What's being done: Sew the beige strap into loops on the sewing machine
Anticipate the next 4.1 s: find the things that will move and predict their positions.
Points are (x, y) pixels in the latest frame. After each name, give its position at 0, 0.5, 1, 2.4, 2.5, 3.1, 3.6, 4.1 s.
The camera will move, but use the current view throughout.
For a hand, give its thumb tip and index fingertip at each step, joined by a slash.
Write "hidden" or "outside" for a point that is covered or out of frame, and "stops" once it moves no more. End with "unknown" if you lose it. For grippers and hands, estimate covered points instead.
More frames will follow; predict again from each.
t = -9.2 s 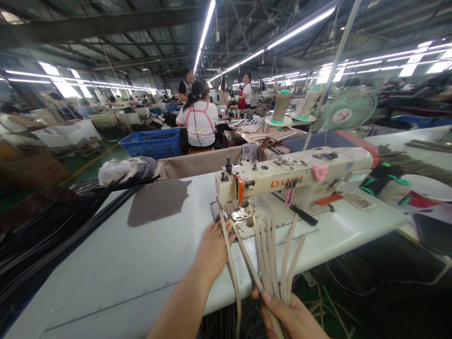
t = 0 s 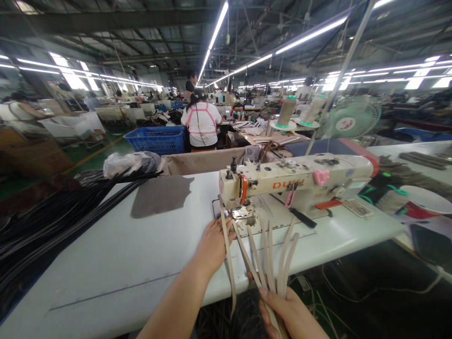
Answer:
bunch of beige straps: (272, 271) (268, 268) (266, 268) (264, 265) (263, 263) (263, 261) (260, 258) (254, 257)
long beige strap: (228, 254) (228, 252) (229, 251) (229, 250) (229, 250) (229, 251) (233, 251) (238, 246)
right hand: (258, 284)/(250, 277) (255, 278)/(246, 271) (257, 279)/(243, 276) (254, 274)/(247, 281) (253, 274)/(246, 282) (251, 270)/(247, 278) (249, 266)/(246, 275) (246, 266)/(247, 275)

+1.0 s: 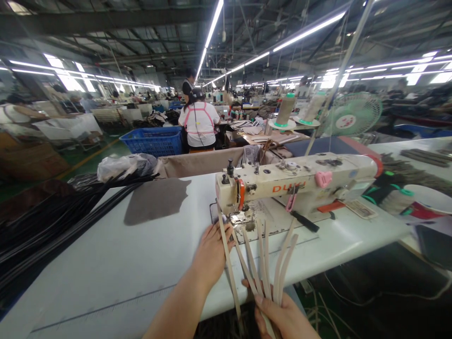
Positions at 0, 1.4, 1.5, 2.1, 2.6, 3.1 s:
bunch of beige straps: (267, 278) (264, 275) (264, 273) (263, 272) (260, 268) (254, 267)
long beige strap: (227, 258) (227, 258) (227, 257) (228, 259) (231, 259) (237, 253)
right hand: (257, 291)/(243, 285) (254, 286)/(246, 293) (253, 287)/(246, 294) (251, 282)/(247, 290) (248, 278)/(245, 287) (245, 278)/(247, 286)

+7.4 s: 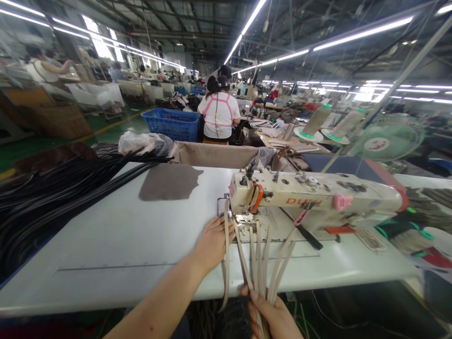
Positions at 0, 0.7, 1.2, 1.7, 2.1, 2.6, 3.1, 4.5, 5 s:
right hand: (251, 288)/(242, 291) (248, 289)/(242, 294) (251, 288)/(242, 293) (258, 283)/(246, 292) (256, 282)/(249, 275) (251, 278)/(247, 266) (246, 273)/(239, 264) (250, 281)/(241, 280) unknown

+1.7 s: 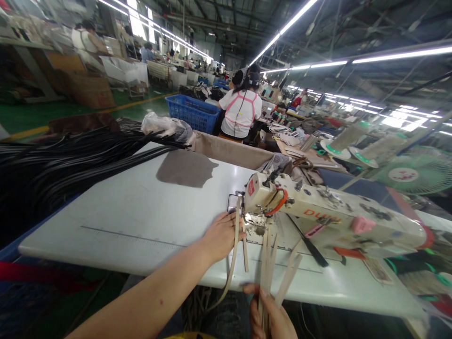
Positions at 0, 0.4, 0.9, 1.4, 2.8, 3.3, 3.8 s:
bunch of beige straps: (270, 281) (270, 275) (267, 274) (261, 273) (267, 277) hidden hidden
right hand: (262, 284)/(246, 289) (260, 282)/(250, 275) (256, 278)/(250, 266) (251, 272)/(243, 261) (255, 280)/(244, 277) unknown

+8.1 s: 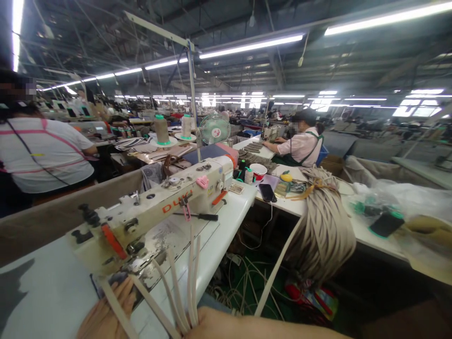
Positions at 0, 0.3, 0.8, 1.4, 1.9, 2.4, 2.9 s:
bunch of beige straps: (184, 303) (186, 305) (182, 307) (180, 308) (185, 299) (182, 292) (183, 291)
long beige strap: (119, 311) (129, 321) (135, 322) (132, 319) (137, 315) stops
left hand: (126, 306)/(135, 286) (130, 297)/(137, 279) (132, 289)/(135, 274) stops
right hand: outside outside (168, 338)/outside outside (173, 332)/(173, 338) (171, 312)/(171, 333) (168, 313)/(164, 305)

